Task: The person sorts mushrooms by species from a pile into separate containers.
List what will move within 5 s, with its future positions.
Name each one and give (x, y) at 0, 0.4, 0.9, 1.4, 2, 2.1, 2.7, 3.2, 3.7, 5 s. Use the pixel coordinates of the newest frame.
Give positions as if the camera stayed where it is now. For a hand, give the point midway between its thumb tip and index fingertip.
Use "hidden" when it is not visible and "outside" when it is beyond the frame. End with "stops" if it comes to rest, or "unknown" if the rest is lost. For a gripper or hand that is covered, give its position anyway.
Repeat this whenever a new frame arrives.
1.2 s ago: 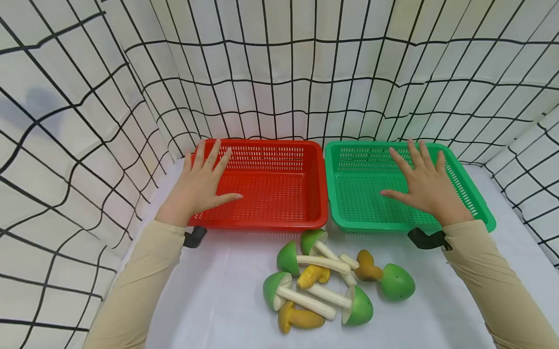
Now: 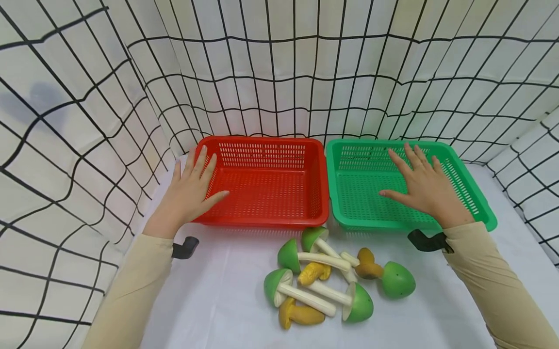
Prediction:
green-capped mushroom with white stem: (308, 257) (308, 257) (308, 257) (308, 257) (306, 256) (307, 256) (304, 249) (296, 241) (290, 227) (272, 199)
left hand: (212, 174) (188, 187) (183, 189) stops
right hand: (374, 172) (372, 183) (347, 222) (323, 259) (318, 260) (317, 259) (317, 253) (310, 245) (304, 232) (284, 200)

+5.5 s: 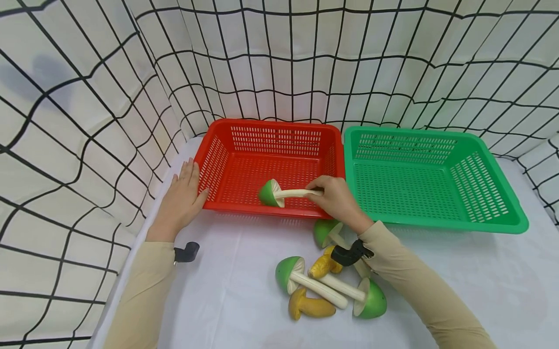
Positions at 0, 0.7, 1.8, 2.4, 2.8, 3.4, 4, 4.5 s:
right hand: (295, 193) (289, 196) (320, 216) (347, 241) (361, 261) (365, 282) (359, 293) (357, 295)

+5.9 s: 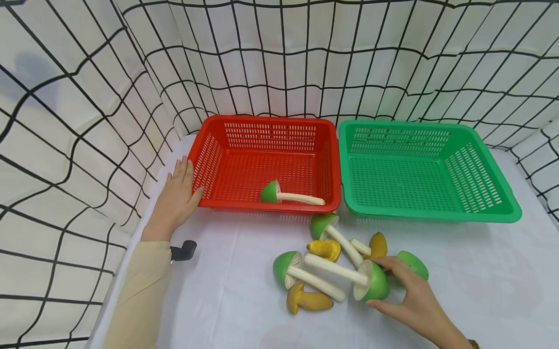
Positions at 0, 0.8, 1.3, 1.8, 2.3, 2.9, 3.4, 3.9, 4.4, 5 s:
green-capped mushroom with white stem: (356, 277) (359, 261) (357, 246) (346, 229) (338, 215) (330, 197) (320, 189) (313, 183) (310, 180) (306, 180)
right hand: (357, 280) (363, 269) (361, 251) (349, 234) (342, 219) (334, 201) (323, 191) (314, 184) (310, 181) (306, 180)

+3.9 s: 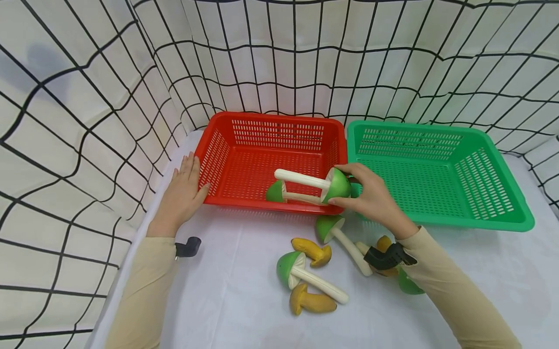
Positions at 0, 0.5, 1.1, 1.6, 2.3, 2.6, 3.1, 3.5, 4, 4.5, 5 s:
green-capped mushroom with white stem: (321, 184) (317, 181) (314, 181) (310, 184) (302, 180) stops
right hand: (321, 185) (317, 182) (313, 181) (308, 181) (314, 181) (318, 185) (325, 200) (332, 216) (339, 245) (332, 270) (326, 280)

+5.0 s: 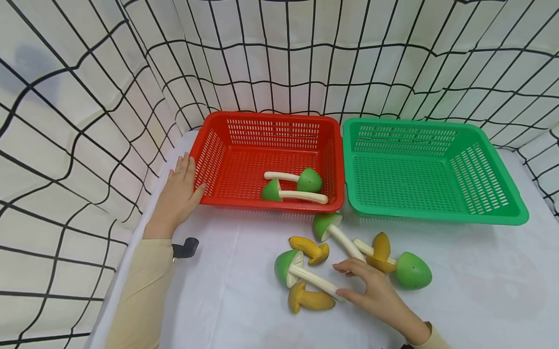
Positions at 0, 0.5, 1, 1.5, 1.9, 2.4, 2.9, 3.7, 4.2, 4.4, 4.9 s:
green-capped mushroom with white stem: (303, 274) (303, 274) (303, 275) (301, 269) (300, 270) (299, 269) (300, 265) (301, 254) (304, 244) (306, 238) (307, 220)
right hand: (324, 278) (312, 289) (308, 287) (306, 280) (306, 279) (305, 279) (307, 275) (312, 263) (314, 253) (316, 249) (318, 232)

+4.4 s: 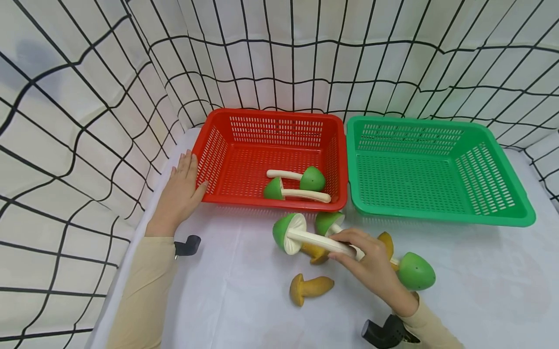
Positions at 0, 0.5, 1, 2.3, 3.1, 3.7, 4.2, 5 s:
green-capped mushroom with white stem: (308, 238) (310, 219) (306, 214) (296, 190) (293, 175) (288, 176) (292, 168) (295, 170)
right hand: (318, 248) (321, 232) (315, 220) (303, 195) (296, 178) (292, 182) (295, 181) (332, 202)

